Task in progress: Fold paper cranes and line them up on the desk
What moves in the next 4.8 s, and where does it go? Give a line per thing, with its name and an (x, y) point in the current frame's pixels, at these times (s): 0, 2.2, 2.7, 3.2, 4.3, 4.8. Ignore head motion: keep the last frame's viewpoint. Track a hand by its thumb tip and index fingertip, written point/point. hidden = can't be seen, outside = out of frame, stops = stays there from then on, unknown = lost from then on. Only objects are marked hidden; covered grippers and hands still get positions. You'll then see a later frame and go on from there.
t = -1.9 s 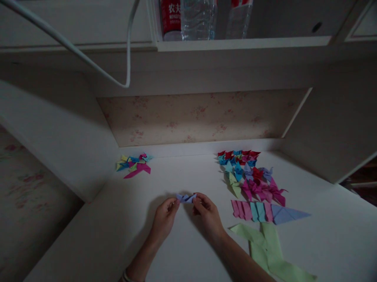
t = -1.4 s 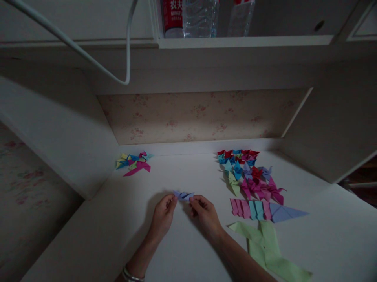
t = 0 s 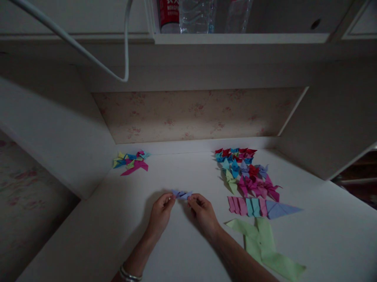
lavender paper crane: (182, 194) hidden hidden (258, 162) stops
left hand: (176, 196)/(177, 198) (186, 201)/(186, 208) (185, 201)/(185, 209) (185, 202)/(187, 208) (153, 177)/(156, 180) (138, 161)/(135, 164)

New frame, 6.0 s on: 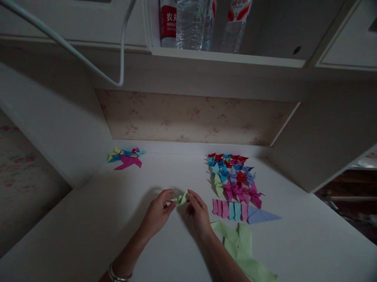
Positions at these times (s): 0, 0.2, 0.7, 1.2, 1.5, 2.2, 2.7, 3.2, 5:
small light green paper crane: (182, 199) (184, 198) (183, 198) (182, 199) (183, 198) (183, 198) (182, 199) (189, 186) (249, 160)
left hand: (175, 200)/(174, 192) (179, 199)/(177, 194) (176, 199)/(177, 199) (176, 198)/(177, 198) (176, 198)/(177, 198) (176, 197)/(175, 196) (176, 198)/(175, 194) (186, 191)/(185, 192) (236, 151)/(235, 153)
right hand: (189, 194)/(186, 193) (189, 195)/(186, 198) (191, 196)/(188, 199) (191, 197)/(188, 200) (192, 196)/(189, 200) (193, 196)/(189, 199) (191, 197)/(187, 200) (201, 194)/(196, 193) (188, 217)/(185, 219)

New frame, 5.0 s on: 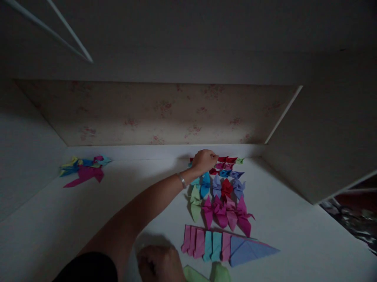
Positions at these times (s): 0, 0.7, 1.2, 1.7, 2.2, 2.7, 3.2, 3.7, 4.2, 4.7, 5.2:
small magenta paper crane: (98, 158) (98, 158) (98, 158) (98, 158) (98, 158) (109, 159) (114, 163) (110, 164) (110, 165) (122, 157) (128, 222)
left hand: (217, 157)/(217, 159) (100, 224)/(88, 240) (100, 224)/(89, 239) (102, 223)/(93, 238) (105, 222)/(112, 235) (109, 221)/(108, 236) (108, 222)/(107, 238) (109, 222)/(111, 235) (110, 222)/(111, 236) (109, 221)/(108, 236) (97, 229)/(114, 223)
right hand: (140, 265)/(134, 270) (132, 264)/(131, 270) (118, 255)/(116, 262) (92, 184)/(94, 181) (85, 168)/(92, 165) (98, 162)/(101, 163) (109, 162)/(114, 160) (113, 167)/(116, 162) (108, 171)/(112, 167) (115, 163)/(117, 161) (124, 229)/(128, 211)

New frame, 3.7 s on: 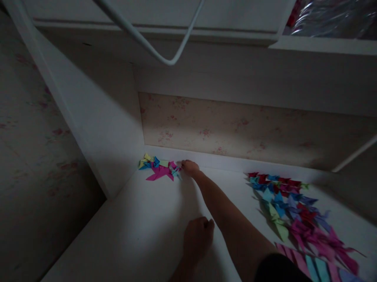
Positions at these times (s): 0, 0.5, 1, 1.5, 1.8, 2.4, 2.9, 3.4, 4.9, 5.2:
small magenta paper crane: (174, 165) (174, 166) (189, 161) (228, 226) (229, 232) (230, 230) (228, 229) (231, 232) hidden hidden
left hand: (211, 221)/(213, 235) (211, 222)/(212, 235) (212, 221)/(212, 234) (225, 227)/(220, 224) (230, 233)/(225, 233) (234, 239)/(230, 238) (230, 235)/(227, 237) (231, 237)/(229, 238) (227, 233)/(229, 242) (226, 233)/(227, 240)
right hand: (182, 169)/(183, 165) (179, 171)/(179, 168) (191, 166)/(191, 164) (246, 233)/(237, 216) (248, 237)/(242, 229) (251, 238)/(245, 231) (251, 234)/(244, 237) (255, 234)/(248, 241) unknown

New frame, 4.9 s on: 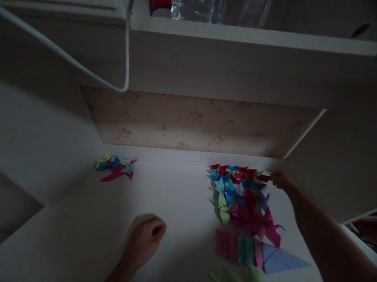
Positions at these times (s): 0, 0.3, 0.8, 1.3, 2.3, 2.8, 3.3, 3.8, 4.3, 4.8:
pale turquoise paper crane: (128, 169) (128, 169) (128, 169) (128, 169) (128, 169) (128, 169) (133, 170) (135, 183) (167, 234) (165, 236)
left hand: (164, 226)/(165, 234) (164, 225)/(165, 232) (163, 225)/(165, 232) (161, 229)/(165, 233) (128, 182)/(132, 184) (126, 166)/(123, 174) (131, 171)/(129, 173) (133, 184)/(134, 181) (165, 232)/(167, 233) (162, 233)/(165, 230)

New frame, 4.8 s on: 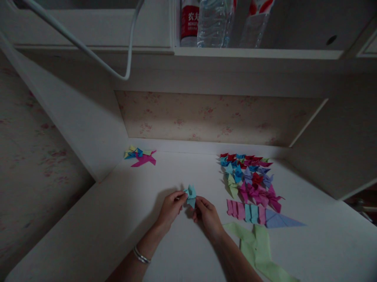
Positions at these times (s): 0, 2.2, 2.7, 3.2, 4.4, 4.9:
pale turquoise paper crane: (191, 196) (280, 186) (279, 185) (276, 183) stops
left hand: (189, 194)/(189, 195) (280, 179)/(279, 179) (276, 179)/(277, 178) (252, 165)/(256, 165) (166, 199)/(169, 199) unknown

